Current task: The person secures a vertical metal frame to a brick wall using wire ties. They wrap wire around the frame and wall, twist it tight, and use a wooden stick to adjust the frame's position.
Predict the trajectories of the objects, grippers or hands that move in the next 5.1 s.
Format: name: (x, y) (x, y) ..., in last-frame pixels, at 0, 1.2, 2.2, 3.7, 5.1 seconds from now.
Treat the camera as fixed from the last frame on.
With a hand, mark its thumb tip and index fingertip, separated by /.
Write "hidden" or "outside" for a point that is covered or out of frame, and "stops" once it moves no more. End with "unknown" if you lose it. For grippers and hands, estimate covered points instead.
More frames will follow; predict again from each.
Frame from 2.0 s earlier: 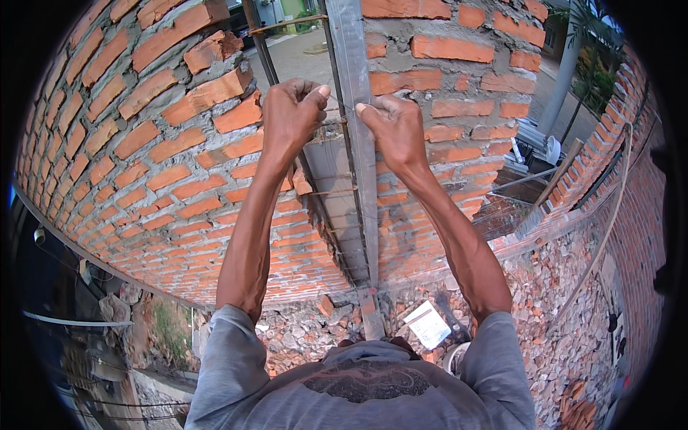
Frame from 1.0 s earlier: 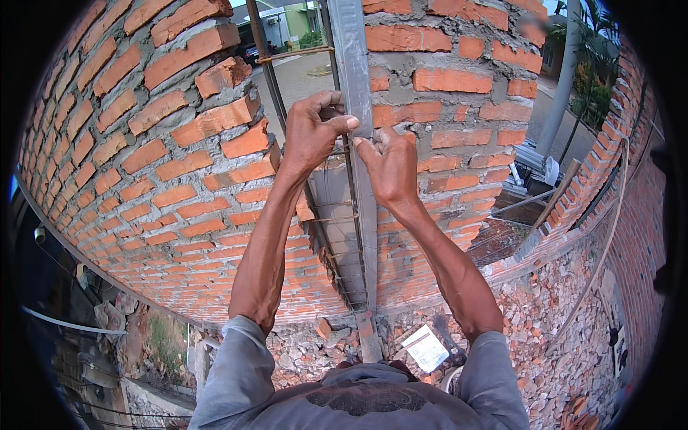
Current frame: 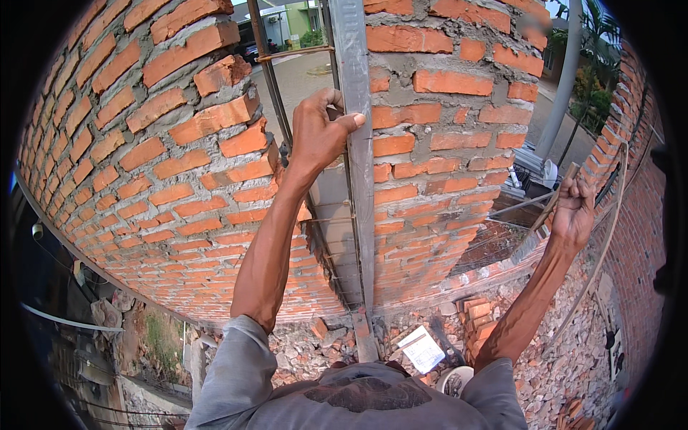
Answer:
long gray metal frame bar: (359, 120) (358, 116) (359, 87) (355, 86) (361, 107)
left hand: (357, 119)/(349, 114) (357, 123)/(347, 116) (358, 109)/(348, 95) (357, 107)/(346, 99) (355, 115)/(347, 106)
right hand: (587, 187)/(584, 190) (476, 350)/(479, 351) (365, 220)/(379, 206) (365, 219)/(378, 215) (369, 223)/(382, 222)

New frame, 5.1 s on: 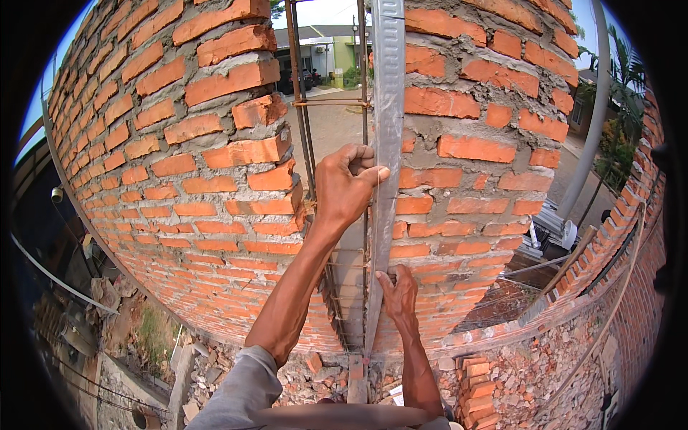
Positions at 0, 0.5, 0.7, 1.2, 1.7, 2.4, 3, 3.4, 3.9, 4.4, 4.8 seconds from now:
long gray metal frame bar: (387, 161) (388, 167) (388, 167) (388, 169) (387, 176) (387, 170) stops
flat wooden stick: (405, 391) (405, 391) (405, 391) (405, 391) (405, 391) (405, 391) (405, 391) (404, 390) (382, 389) (283, 256) (281, 116)
left hand: (379, 170)/(373, 161) (377, 173)/(372, 161) (377, 172)/(374, 160) (381, 175)/(372, 164) (363, 178)/(358, 167) (257, 422)/(253, 420) (252, 404)/(247, 406) (232, 409)/(225, 411) (357, 401)/(366, 390) (281, 261)/(288, 238) (278, 124)/(293, 98)
right hand: (379, 273)/(392, 275) (381, 276)/(389, 275) (380, 279)/(388, 276) (379, 281)/(390, 280) (381, 286)/(392, 284) outside (367, 419)/(371, 418) (383, 396)/(383, 397) (393, 414)/(395, 405) (424, 345)/(422, 338) (450, 366)/(449, 365)

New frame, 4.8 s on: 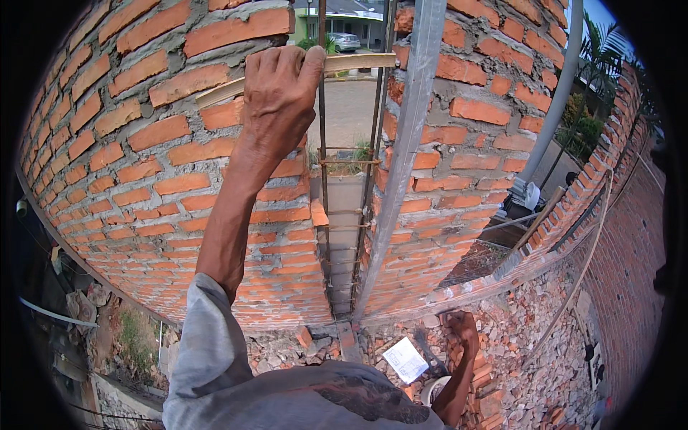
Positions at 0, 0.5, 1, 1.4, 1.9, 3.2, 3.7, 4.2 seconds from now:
long gray metal frame bar: (410, 124) (410, 124) (411, 123) (410, 122) (410, 123) (407, 140) stops
flat wooden stick: (292, 70) (314, 63) (321, 60) (331, 59) (339, 63) (334, 62) (324, 59) (327, 61)
left hand: (298, 76)/(322, 48) (315, 69)/(338, 48) (329, 68)/(347, 50) (343, 63)/(360, 51) (353, 68)/(371, 52) (354, 70)/(364, 52) (351, 66)/(358, 51) (351, 66)/(357, 52)
right hand: (450, 318)/(448, 317) (429, 162)/(436, 153) (412, 144)/(416, 146) (409, 145)/(415, 147) (408, 146)/(415, 147) (451, 289)/(451, 292) (420, 409)/(421, 409) (420, 401)/(422, 404)

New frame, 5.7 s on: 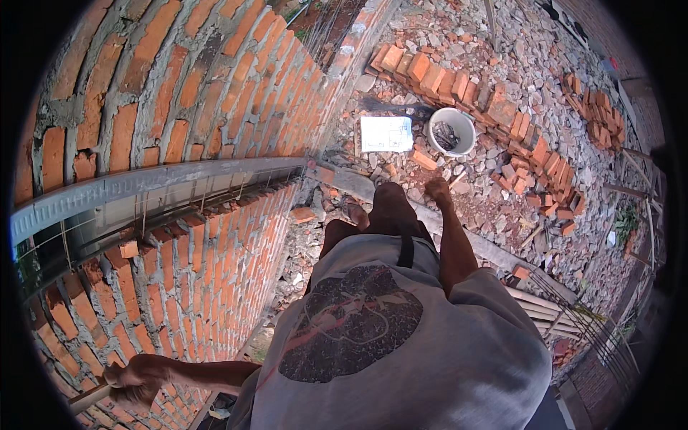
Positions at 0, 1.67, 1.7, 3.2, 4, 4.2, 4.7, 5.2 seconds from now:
flat wooden stick: (113, 387) hidden hidden (361, 156) (340, 156) (334, 165) (365, 176) (391, 156)
thin tie wire: hidden hidden hidden (413, 153) (407, 148) (410, 151) (462, 152) (441, 139)
left hand: (98, 367)/(100, 363) (298, 301)/(296, 306) (298, 301)/(297, 305) (376, 158)/(374, 150) (359, 143)/(364, 143) (351, 148)/(356, 150) (379, 155)/(389, 166) (405, 134)/(409, 134)
right hand: (425, 183)/(428, 189) (440, 186)/(441, 186) (438, 182)/(438, 183) (442, 142)/(436, 138) (466, 124)/(455, 115) (484, 129)/(466, 122) (541, 133)/(531, 128) (485, 134)/(474, 139)

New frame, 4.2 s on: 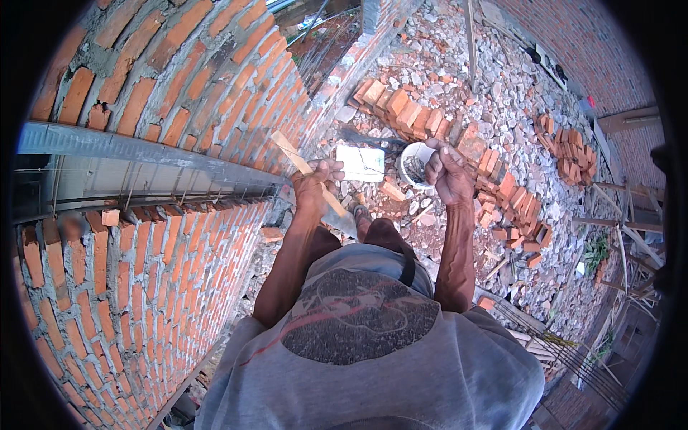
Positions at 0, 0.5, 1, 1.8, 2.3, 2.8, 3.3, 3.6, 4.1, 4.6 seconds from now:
flat wooden stick: (310, 175) (336, 189) (360, 170) (346, 175) (341, 177) (339, 173) (339, 171) (353, 181) (354, 186) (335, 190)
thin tie wire: (378, 167) (425, 170) (406, 157) (406, 152) (414, 157) (419, 156) (415, 159) (430, 165) (441, 178) (457, 189)
left hand: (326, 160)/(330, 164) (350, 170)/(358, 182) (375, 151)/(379, 152) (354, 156)/(359, 155) (353, 158)/(357, 159) (355, 155)/(358, 152) (354, 158)/(356, 151) (371, 166)/(371, 163) (369, 173)/(370, 167) (340, 167)/(352, 173)
right hand: (446, 149)/(430, 144) (498, 153)/(488, 148) (445, 153)/(435, 157) (469, 159)/(453, 154) (485, 160)/(471, 153) (489, 159)/(476, 149) (483, 168)/(479, 162) (501, 172)/(488, 164) (525, 182)/(524, 180) (545, 196)/(547, 192)

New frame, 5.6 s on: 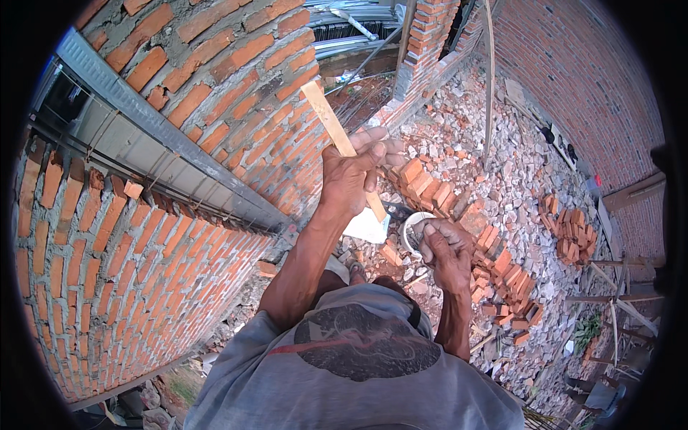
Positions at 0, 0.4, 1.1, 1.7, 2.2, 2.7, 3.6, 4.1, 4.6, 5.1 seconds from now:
flat wooden stick: (346, 150) (322, 152) (282, 174) (220, 213) (84, 191) (78, 168) (96, 150) stops
thin tie wire: (409, 199) (391, 207) (354, 207) (287, 189) (264, 164) (262, 159) (145, 173) (165, 188) (184, 202) (201, 213)
left hand: (382, 144)/(385, 133) (359, 145)/(366, 136) (323, 168)/(317, 169) (258, 205)/(253, 205) (88, 194)/(83, 196) (86, 171)/(76, 154) (103, 149)/(98, 131) unknown
right hand: (431, 226)/(416, 229) (407, 244)/(398, 249) (395, 243)/(381, 242) (339, 189)/(334, 177) (332, 168)/(319, 156) (315, 172)/(305, 158) (179, 192)/(164, 169) (195, 218)/(199, 208) (213, 207)/(218, 200) (239, 226)/(226, 209)

